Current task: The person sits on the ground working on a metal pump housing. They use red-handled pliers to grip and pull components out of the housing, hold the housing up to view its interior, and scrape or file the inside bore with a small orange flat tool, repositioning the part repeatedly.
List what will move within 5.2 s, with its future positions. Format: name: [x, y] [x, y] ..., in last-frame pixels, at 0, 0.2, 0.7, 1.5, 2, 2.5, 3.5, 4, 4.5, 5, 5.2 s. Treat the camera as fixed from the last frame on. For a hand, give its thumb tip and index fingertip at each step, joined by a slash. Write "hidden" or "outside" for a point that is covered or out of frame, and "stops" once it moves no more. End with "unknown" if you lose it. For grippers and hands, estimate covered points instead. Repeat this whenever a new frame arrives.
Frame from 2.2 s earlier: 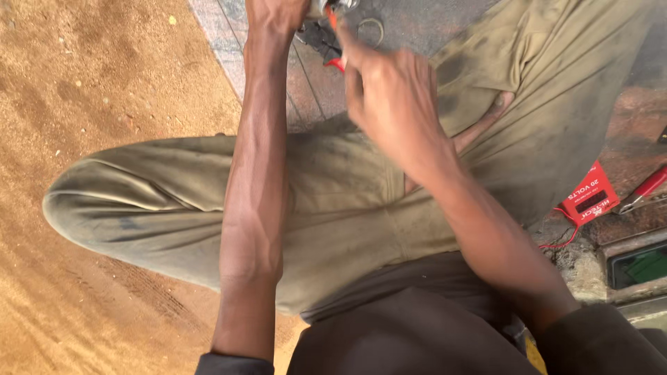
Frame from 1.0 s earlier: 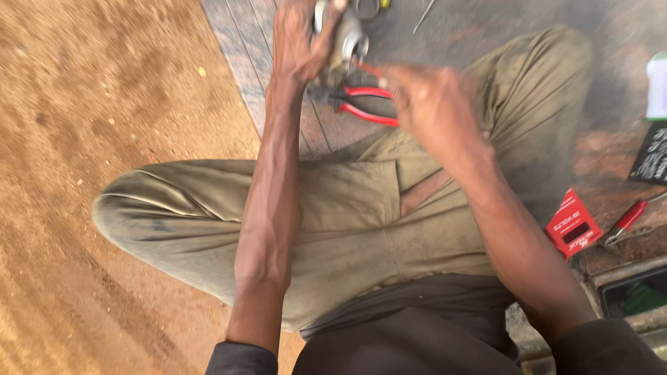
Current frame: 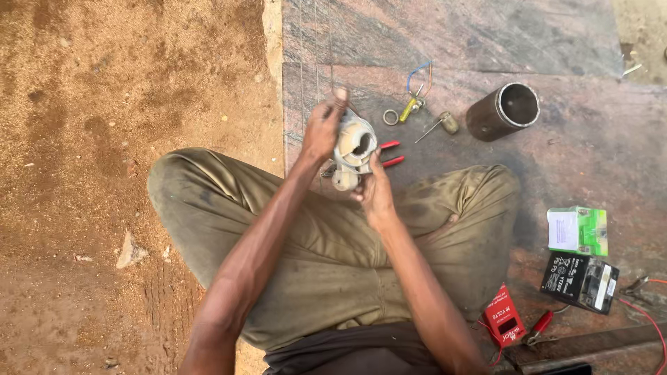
silver metal pump housing: [354, 146] [359, 129] [342, 145] [325, 121] [337, 137] [337, 152] [336, 142] [333, 149] [322, 139] [325, 147] [317, 139]
flat orange blade tool: hidden hidden hidden [395, 170] [378, 177] [363, 193] [368, 179] [365, 187] [361, 195] stops
left hand: [346, 97]/[350, 104] [301, 82]/[358, 85] [313, 116]/[342, 114] [306, 103]/[328, 97] [323, 126]/[342, 101] [327, 137]/[349, 117] [320, 122]/[343, 105] [319, 133]/[340, 120] [306, 120]/[329, 110] stops
right hand: [375, 153]/[358, 157] [390, 124]/[382, 115] [360, 157]/[341, 90] [403, 188]/[403, 170] [370, 180]/[370, 180] [367, 197]/[363, 205] [371, 195]/[372, 188] [363, 194]/[364, 196] [368, 207]/[365, 209] [358, 206]/[356, 207] [363, 204]/[362, 212]

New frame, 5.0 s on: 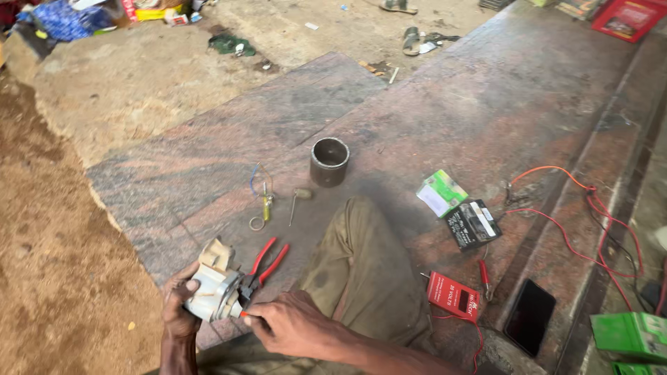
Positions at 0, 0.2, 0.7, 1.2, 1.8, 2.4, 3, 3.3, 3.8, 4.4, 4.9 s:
silver metal pump housing: [216, 290] [202, 290] [205, 293] [217, 285] [208, 277] [220, 286] [225, 289] [200, 278] [226, 277] [254, 280] [254, 279]
flat orange blade tool: [245, 315] [248, 316] [241, 317] [249, 313] [259, 308] [252, 325] [269, 323] [271, 302] [274, 273] [272, 293] [281, 293]
left hand: [188, 287]/[205, 260] [182, 288]/[202, 260] [177, 288]/[191, 267] [182, 283]/[190, 264] [172, 276]/[197, 243] [193, 285]/[216, 252] [187, 282]/[214, 252] [159, 280]/[188, 251] [192, 254]/[226, 243] [234, 250]/[258, 254] [234, 251]/[260, 260]
right hand: [257, 327]/[258, 327] [259, 322]/[266, 327] [251, 324]/[249, 329] [256, 316]/[258, 331] [277, 320]/[272, 304] [263, 332]/[245, 316] [294, 334]/[273, 316] [287, 315]/[278, 294] [309, 272]/[291, 264] [301, 296]/[279, 288] [307, 297]/[287, 290]

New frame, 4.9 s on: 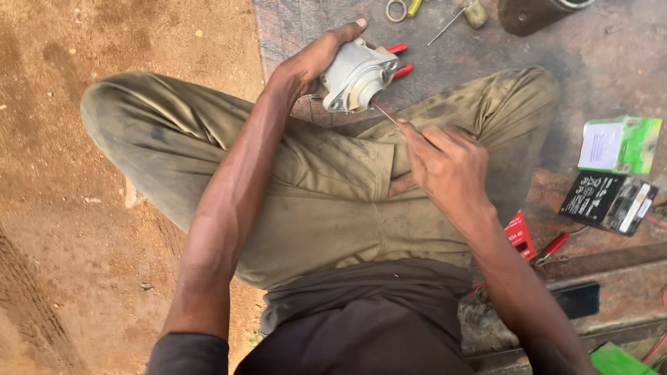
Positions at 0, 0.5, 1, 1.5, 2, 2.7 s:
silver metal pump housing: [357, 76] [347, 51] [331, 47] [334, 54] stops
flat orange blade tool: [388, 116] [369, 92] [363, 92] [345, 87] [348, 89] hidden
left hand: [364, 22]/[375, 59] [342, 9]/[349, 39] [324, 9]/[327, 23] [344, 26]/[314, 25] [339, 21]/[319, 26] [344, 19]/[333, 28]
right hand: [409, 140]/[398, 118] [375, 105]/[373, 87] [370, 108]/[367, 90] [357, 100]/[353, 85] [353, 112]/[350, 93] [351, 105]/[349, 86]

